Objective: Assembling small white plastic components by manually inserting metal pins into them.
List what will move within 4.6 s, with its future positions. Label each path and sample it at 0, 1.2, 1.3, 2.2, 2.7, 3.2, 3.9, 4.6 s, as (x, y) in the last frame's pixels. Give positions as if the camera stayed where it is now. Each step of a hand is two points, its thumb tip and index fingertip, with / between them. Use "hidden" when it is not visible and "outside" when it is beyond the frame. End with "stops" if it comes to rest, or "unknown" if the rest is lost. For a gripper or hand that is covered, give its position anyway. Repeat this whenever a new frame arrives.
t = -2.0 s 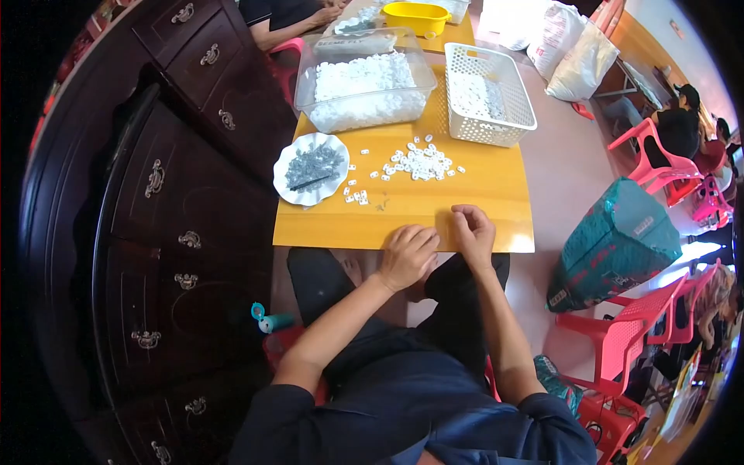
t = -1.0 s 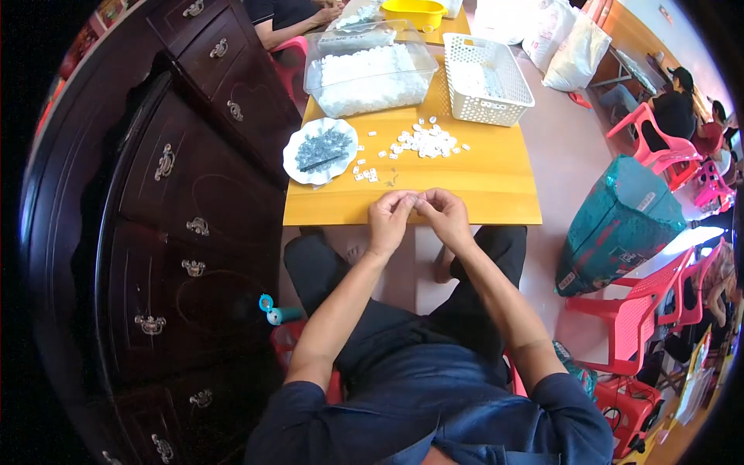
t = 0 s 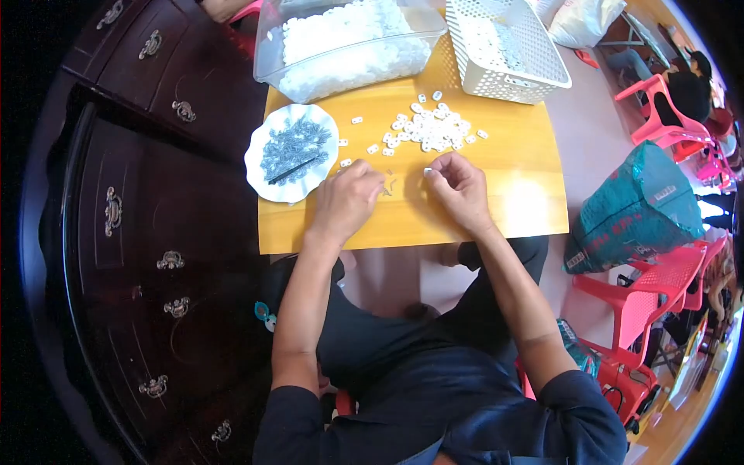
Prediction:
small white plastic insert: (428, 171) hidden hidden (409, 219) (416, 215) (412, 216) (388, 252) (391, 261)
small metal pin: hidden hidden hidden hidden hidden hidden (371, 252) (379, 269)
left hand: (378, 186)/(381, 182) (475, 246)/(470, 231) (444, 244)/(441, 235) (377, 253)/(373, 244) (373, 250)/(367, 247) (366, 240)/(358, 238) (369, 255)/(365, 247) (381, 272)/(375, 259)
right hand: (429, 173)/(431, 176) (504, 211)/(504, 208) (472, 212)/(475, 212) (410, 222)/(414, 225) (418, 218)/(420, 221) (413, 219)/(416, 222) (392, 258)/(390, 251) (392, 264)/(394, 263)

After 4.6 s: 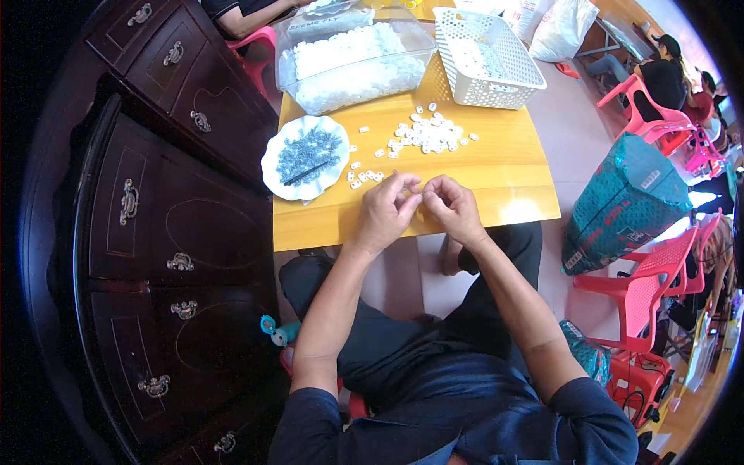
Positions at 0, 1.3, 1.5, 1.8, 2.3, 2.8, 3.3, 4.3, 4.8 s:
small white plastic insert: (423, 193) (428, 188) (427, 187) (425, 184) (427, 181) (426, 184) (425, 186) (430, 184) (537, 192)
left hand: (417, 196)/(413, 183) (422, 187)/(419, 184) (421, 188)/(419, 185) (420, 185)/(418, 184) (418, 185)/(416, 181) (416, 183)/(414, 179) (416, 184)/(412, 182) (427, 183)/(424, 180) (487, 161)/(485, 144)
right hand: (424, 194)/(425, 196) (429, 188)/(431, 185) (428, 188)/(432, 186) (426, 190)/(427, 186) (432, 182)/(432, 182) (429, 185)/(425, 181) (427, 187)/(424, 183) (435, 186)/(432, 182) (542, 191)/(537, 185)

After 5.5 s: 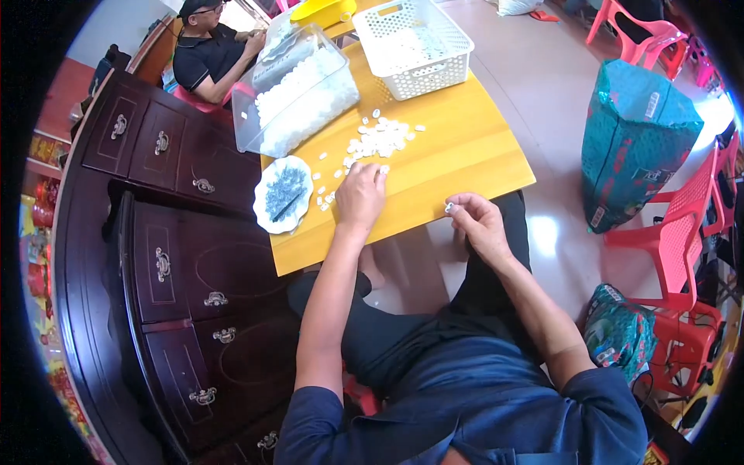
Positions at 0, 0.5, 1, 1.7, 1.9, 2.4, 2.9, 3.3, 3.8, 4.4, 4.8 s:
small white plastic insert: (449, 208) (467, 211) (453, 214) (452, 226) (451, 229) (449, 237) (424, 267) (410, 276) (410, 278) (409, 280) (413, 272)
white oval plastic cover: (385, 169) (408, 174) (433, 213) (468, 272) (466, 272) (462, 280) (402, 271) (398, 275) (401, 279) (407, 280) (412, 272)
left hand: (383, 175)/(377, 169) (407, 178)/(403, 173) (470, 259)/(468, 253) (468, 274)/(470, 262) (465, 275)/(467, 264) (464, 282)/(465, 274) (396, 270)/(396, 261) (394, 272)/(394, 265) (397, 276)/(398, 269) (404, 278)/(407, 270) (422, 288)/(409, 262)
right hand: (451, 209)/(447, 204) (468, 211)/(464, 207) (456, 215)/(453, 210) (456, 228)/(451, 222) (455, 230)/(451, 223) (453, 239)/(448, 232) (427, 266)/(422, 261) (412, 278)/(409, 272) (413, 279)/(410, 274) (413, 279)/(409, 276) (417, 270)/(412, 272)

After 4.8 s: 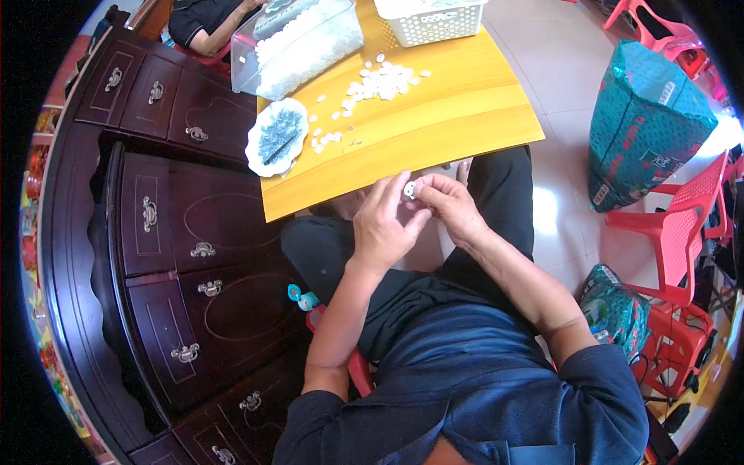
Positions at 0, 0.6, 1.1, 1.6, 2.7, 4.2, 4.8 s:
small white plastic insert: (410, 189) (405, 197) (404, 196) (406, 195) (461, 114) (482, 173) (482, 173)
white oval plastic cover: (409, 189) (404, 196) (403, 196) (405, 195) (461, 114) (482, 173) (482, 173)
yellow wooden table: (372, 85) (372, 85) (372, 85) (372, 85) (372, 85) (375, 153) (371, 150)
left hand: (420, 208)/(406, 174) (421, 200)/(416, 178) (423, 193)/(419, 169) (427, 192)/(424, 171) (353, 197)/(363, 192) (315, 305)/(326, 301) (301, 277)/(310, 275)
right hand: (415, 187)/(409, 189) (419, 182)/(416, 193) (423, 179)/(416, 185) (429, 177)/(421, 184) (432, 99)/(439, 98) (476, 233)/(499, 199) (441, 210)/(459, 180)

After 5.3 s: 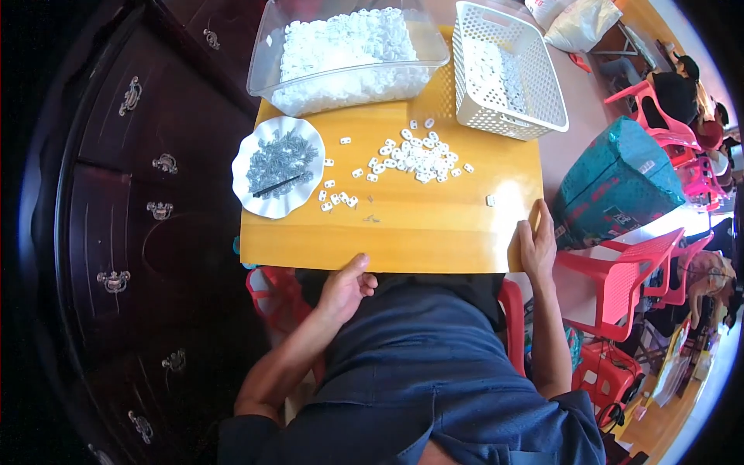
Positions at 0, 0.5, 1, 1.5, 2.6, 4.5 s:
small white plastic insert: hidden hidden hidden hidden (457, 133) (505, 138)
small metal pin: hidden hidden hidden hidden (424, 151) (502, 135)
left hand: (362, 257)/(369, 257) (369, 246)/(370, 251) (370, 169)/(371, 163) (377, 160)/(376, 157) (419, 151)/(422, 146) (497, 137)/(500, 125)
right hand: (525, 223)/(542, 203) (519, 188)/(532, 168) (430, 165)/(428, 156) (435, 141)/(434, 133) (459, 136)/(457, 133) (509, 139)/(506, 139)

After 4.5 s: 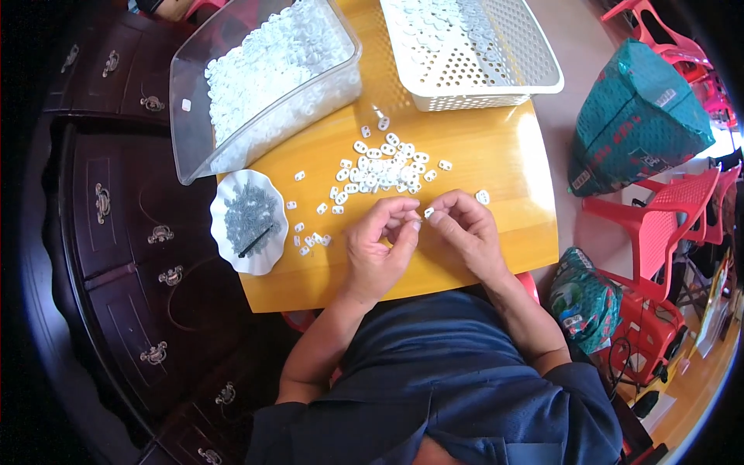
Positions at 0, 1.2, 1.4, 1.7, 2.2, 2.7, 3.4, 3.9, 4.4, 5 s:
small white plastic insert: (429, 213) (431, 216) (430, 219) (437, 215) (443, 212) (443, 211) (468, 194) (475, 188) (467, 193) (464, 198)
white oval plastic cover: hidden hidden hidden hidden hidden hidden hidden (436, 154) (436, 183) (441, 196)
small metal pin: (418, 219) (424, 218) (424, 221) (430, 217) (438, 213) (440, 213) (461, 196) (467, 189) (459, 193) (457, 199)
left hand: (413, 222)/(413, 203) (419, 221)/(418, 201) (419, 220)/(419, 202) (425, 216)/(427, 199) (430, 214)/(430, 192) (434, 212)/(439, 192) (427, 165)/(431, 142) (433, 158)/(434, 151) (435, 188)/(440, 175) (438, 202)/(440, 184)
right hand: (435, 214)/(433, 213) (436, 217)/(429, 211) (436, 219)/(430, 214) (440, 218)/(434, 212) (446, 216)/(442, 209) (446, 215)/(441, 208) (473, 196)/(466, 190) (478, 189)/(472, 184) (472, 194)/(465, 188) (469, 199)/(462, 193)

